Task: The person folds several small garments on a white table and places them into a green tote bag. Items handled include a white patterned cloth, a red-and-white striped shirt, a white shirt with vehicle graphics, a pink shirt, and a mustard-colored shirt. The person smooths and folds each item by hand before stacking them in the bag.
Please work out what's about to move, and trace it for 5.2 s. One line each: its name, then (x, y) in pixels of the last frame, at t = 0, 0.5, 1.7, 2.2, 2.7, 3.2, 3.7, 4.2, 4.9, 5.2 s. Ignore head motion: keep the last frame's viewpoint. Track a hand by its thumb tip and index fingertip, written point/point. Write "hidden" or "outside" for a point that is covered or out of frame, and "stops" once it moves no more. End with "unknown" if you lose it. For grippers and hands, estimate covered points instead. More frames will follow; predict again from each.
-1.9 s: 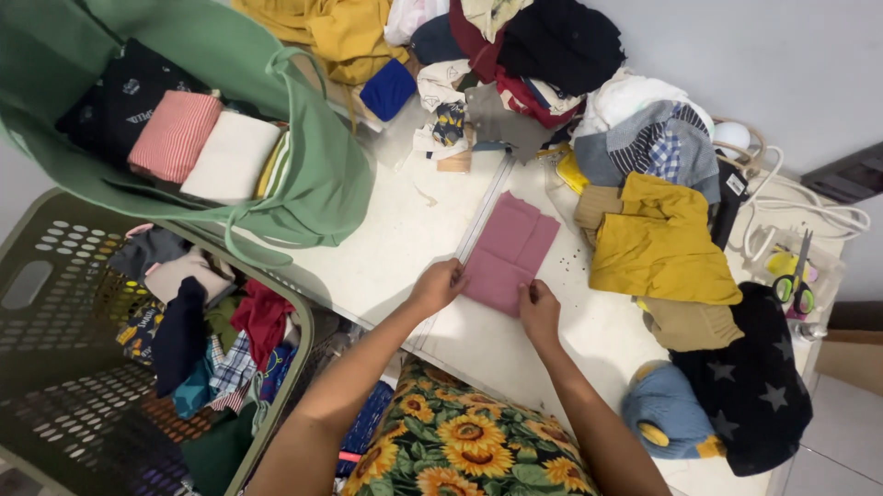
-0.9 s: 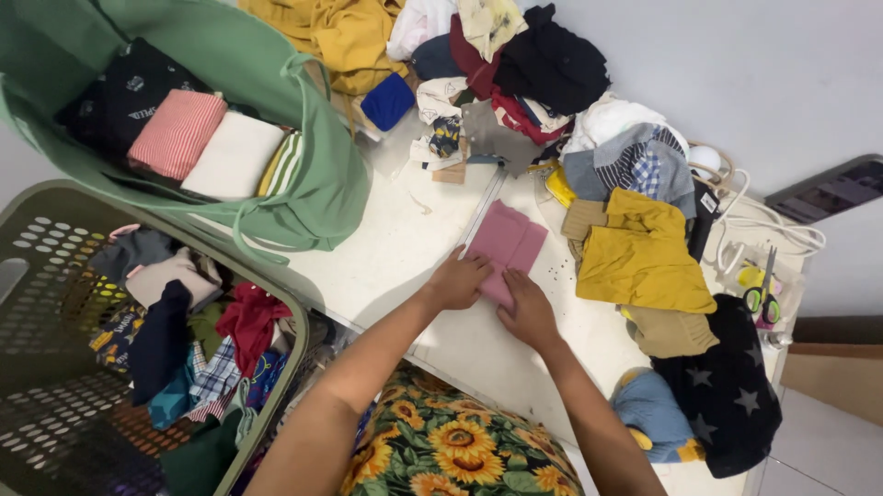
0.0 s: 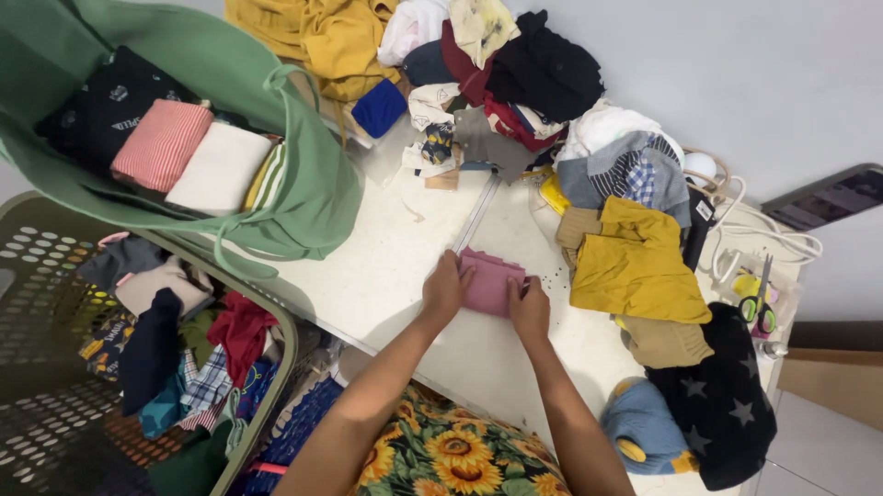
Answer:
pink shirt: (490, 282) (484, 272) (459, 306) (384, 332) (169, 405) (68, 278) (146, 199) (175, 193) (119, 212) (133, 210)
left hand: (474, 266)/(457, 267) (483, 300)/(483, 254) (445, 303)/(456, 294) (369, 349)/(348, 322) (148, 391)/(62, 330) outside (48, 248)/(18, 226) (38, 261)/outside (32, 259)/outside (30, 259)/outside
right hand: (509, 278)/(520, 285) (465, 311)/(487, 257) (481, 297)/(467, 288) (438, 313)/(443, 267) (118, 444)/outside (57, 275)/outside (108, 162)/(96, 161) (125, 181)/(126, 171) (97, 239)/(59, 195) (125, 232)/(84, 197)

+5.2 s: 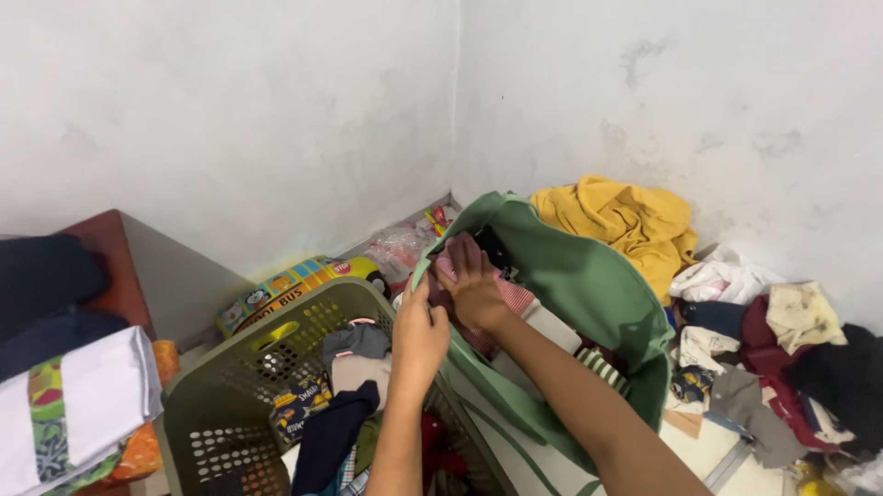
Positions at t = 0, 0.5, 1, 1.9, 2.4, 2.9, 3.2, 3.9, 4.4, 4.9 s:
pink shirt: (448, 280) (446, 273) (442, 249) stops
left hand: (435, 307)/(422, 269) (447, 309)/(432, 274) (529, 381)/(523, 335) outside outside/(582, 495) outside outside outside outside outside
right hand: (445, 297)/(436, 259) (453, 295)/(446, 246) (617, 388)/(605, 361) outside outside outside outside outside outside outside

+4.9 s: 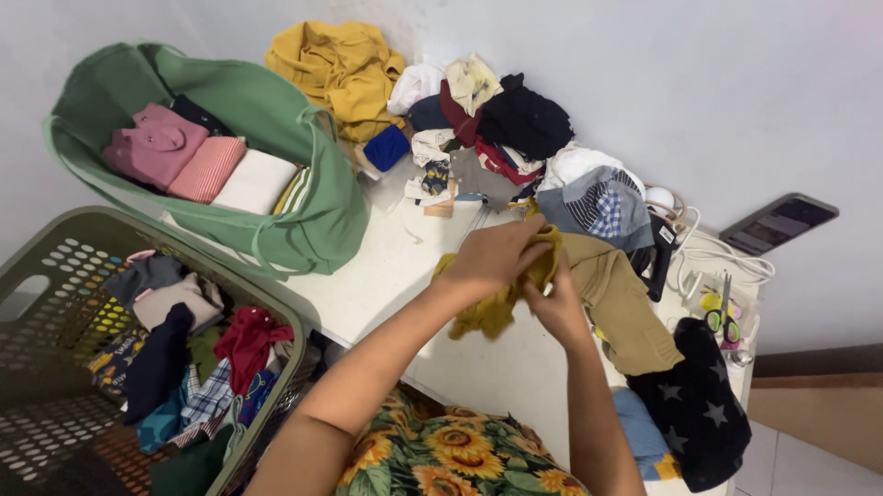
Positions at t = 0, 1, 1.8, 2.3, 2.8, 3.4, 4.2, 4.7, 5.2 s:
small mustard-colored garment: (502, 292) (506, 260) (470, 295) (471, 289) (465, 291) (461, 297) (450, 297) (459, 309) (459, 306)
left hand: (545, 241)/(536, 230) (438, 228)/(440, 210) (423, 345)/(426, 335) (453, 307)/(453, 295) (455, 321)/(438, 283) (437, 300)/(435, 279) (446, 300)/(415, 264) (404, 283)/(392, 263) (400, 285)/(398, 276)
right hand: (522, 281)/(538, 243) (613, 232)/(599, 235) (535, 362)/(531, 353) (463, 309)/(456, 290) (494, 320)/(509, 291) (475, 255)/(477, 245) (437, 259)/(430, 230) (456, 241)/(435, 224) (479, 233)/(469, 226)

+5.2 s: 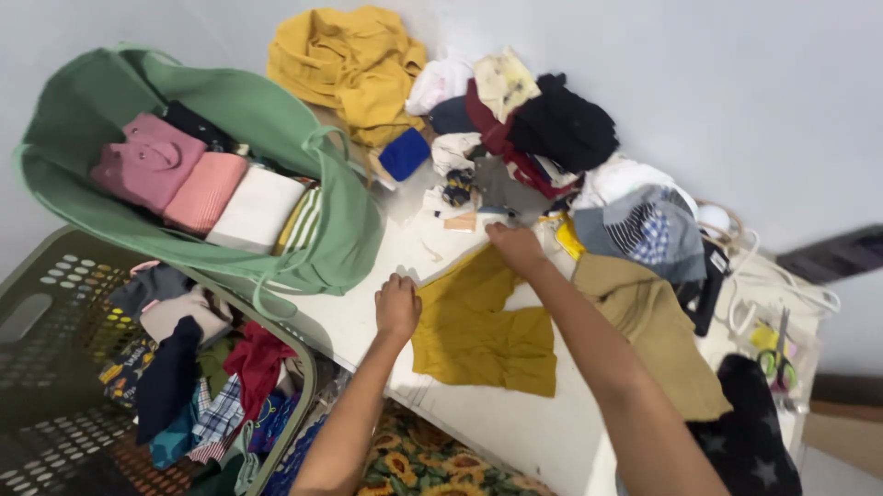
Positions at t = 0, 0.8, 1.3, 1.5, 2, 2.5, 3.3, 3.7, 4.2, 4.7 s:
small mustard-colored garment: (477, 318) (500, 341) (504, 346) (509, 346) (511, 341) (502, 338) (509, 296) (524, 295) (516, 312) (524, 301)
left hand: (415, 297)/(413, 288) (438, 359)/(444, 343) (441, 370)/(444, 362) (445, 371)/(447, 364) (467, 356)/(470, 333) (469, 360)/(472, 326) (473, 366)/(490, 332) (452, 341)/(478, 321) (478, 355)/(483, 330) (506, 315)/(493, 301)
right hand: (502, 242)/(491, 234) (561, 380)/(551, 353) (564, 402)/(555, 383) (568, 399)/(562, 384) (475, 349)/(476, 320) (511, 335)/(530, 305) (519, 274)/(509, 247) (467, 356)/(486, 309) (486, 372)/(499, 339) (525, 317)/(530, 329)

